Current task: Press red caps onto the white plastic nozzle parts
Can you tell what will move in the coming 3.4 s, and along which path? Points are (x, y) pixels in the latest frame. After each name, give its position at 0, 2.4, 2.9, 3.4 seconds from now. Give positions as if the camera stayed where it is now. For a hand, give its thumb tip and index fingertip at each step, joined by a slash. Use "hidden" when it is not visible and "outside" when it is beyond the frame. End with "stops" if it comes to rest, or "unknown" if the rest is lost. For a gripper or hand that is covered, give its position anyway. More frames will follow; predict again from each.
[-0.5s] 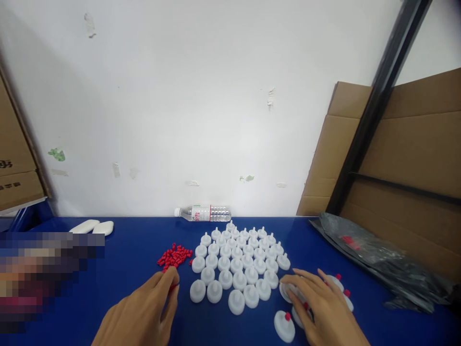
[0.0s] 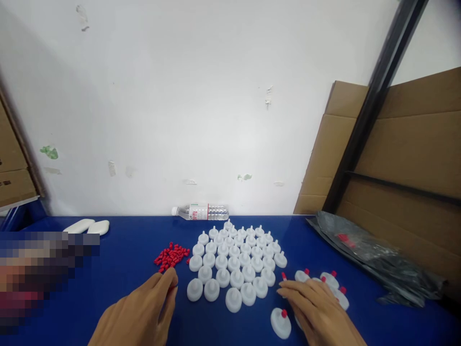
white plastic nozzle: (268, 277) hidden hidden (283, 290)
small red cap: (162, 271) hidden hidden (281, 276)

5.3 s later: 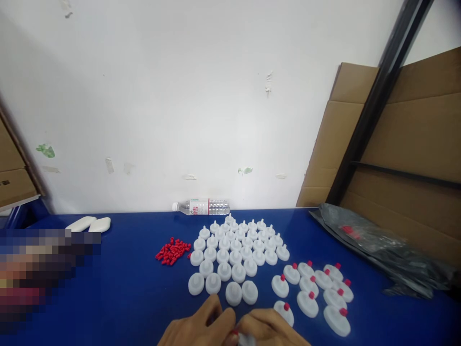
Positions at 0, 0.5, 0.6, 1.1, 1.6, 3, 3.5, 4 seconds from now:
white plastic nozzle: (249, 292) (249, 292) (249, 292) (249, 292) (249, 292) hidden hidden (268, 302)
small red cap: (189, 256) (189, 256) (189, 256) (189, 256) (192, 256) (241, 321) (258, 312) (275, 303)

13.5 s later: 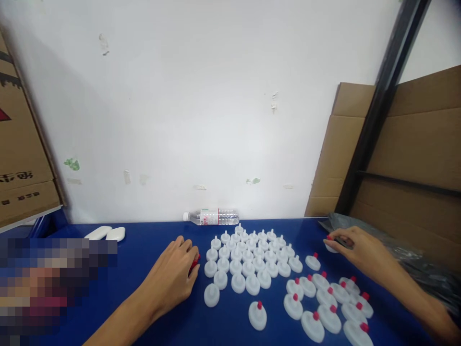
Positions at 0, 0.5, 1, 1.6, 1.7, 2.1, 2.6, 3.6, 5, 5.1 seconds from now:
white plastic nozzle: (332, 244) (323, 257) stops
white plastic nozzle: (295, 264) (295, 264) (296, 257) (244, 272) (246, 277) (243, 281) (245, 288) hidden (304, 232) (305, 235)
small red cap: (329, 237) (326, 250) stops
small red cap: hidden (197, 259) (208, 256) (220, 265) (222, 267) (232, 275) (236, 284) hidden (297, 227) (299, 233)
left hand: (196, 260)/(196, 265) (194, 259)/(196, 266) (209, 257)/(215, 257) (222, 272)/(233, 268) (224, 276)/(236, 271) (225, 275)/(232, 278) (225, 283)/(231, 303) (202, 257)/(199, 260) (198, 251)/(197, 262) (199, 252)/(198, 262)
right hand: (326, 240)/(329, 240) (319, 237)/(317, 244) (304, 262)/(295, 258) (238, 288)/(235, 264) (239, 293)/(237, 266) (240, 300)/(241, 285) (243, 297)/(250, 315) (295, 237)/(296, 239) (305, 235)/(297, 229) (304, 238)/(299, 234)

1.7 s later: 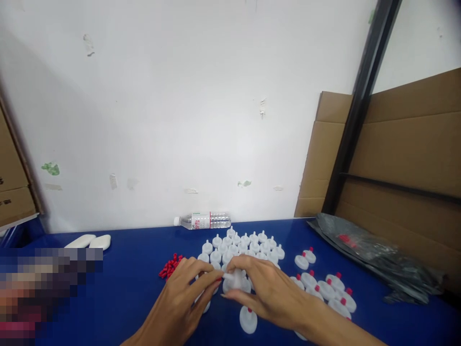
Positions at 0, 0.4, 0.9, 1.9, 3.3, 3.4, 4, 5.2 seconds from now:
white plastic nozzle: (234, 281) (231, 285) (232, 292) hidden (293, 232) (293, 235) (291, 244) hidden
white plastic nozzle: (279, 253) (279, 253) (279, 253) (279, 253) (279, 253) (279, 253) (279, 253) (259, 246)
small red cap: (210, 272) (220, 280) (223, 288) hidden (285, 228) (288, 234) (288, 238) hidden
small red cap: hidden hidden hidden hidden hidden hidden (190, 264) (210, 264)
left hand: (213, 281)/(225, 276) (214, 280)/(222, 283) (215, 288)/(220, 309) (192, 263)/(189, 266) (188, 257)/(187, 268) (189, 258)/(188, 268) (189, 264)/(191, 268) (207, 268)/(214, 261)
right hand: (228, 297)/(226, 270) (228, 305)/(230, 289) (232, 301)/(239, 319) (283, 238)/(285, 240) (294, 236)/(286, 230) (293, 238)/(288, 235) (287, 245)/(289, 243) (260, 254)/(252, 238)

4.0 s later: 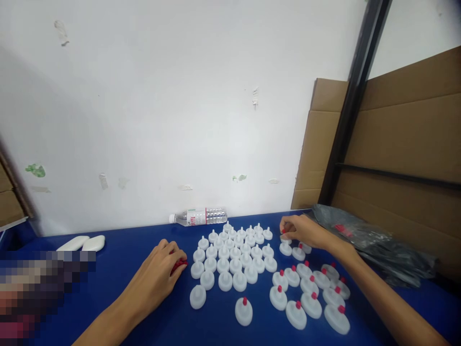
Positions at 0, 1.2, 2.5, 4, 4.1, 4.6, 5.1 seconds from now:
white plastic nozzle: (285, 249) (253, 240) (229, 287) (282, 254) (282, 254) hidden hidden
white plastic nozzle: (197, 296) (197, 296) hidden (228, 288) (231, 278) (241, 253) (247, 243)
small red cap: (184, 261) (202, 261) (219, 287) (284, 247) (284, 247) hidden hidden
left hand: (184, 261)/(186, 265) (199, 265)/(207, 258) (214, 289)/(222, 302) (213, 292)/(219, 296) (208, 284)/(216, 277) (162, 239)/(171, 232) (168, 250)/(175, 250)
right hand: (282, 238)/(285, 235) (254, 248)/(246, 233) (229, 304)/(220, 275) (226, 312)/(223, 275) (229, 294)/(225, 270) (242, 263)/(237, 246) (247, 251)/(245, 236)

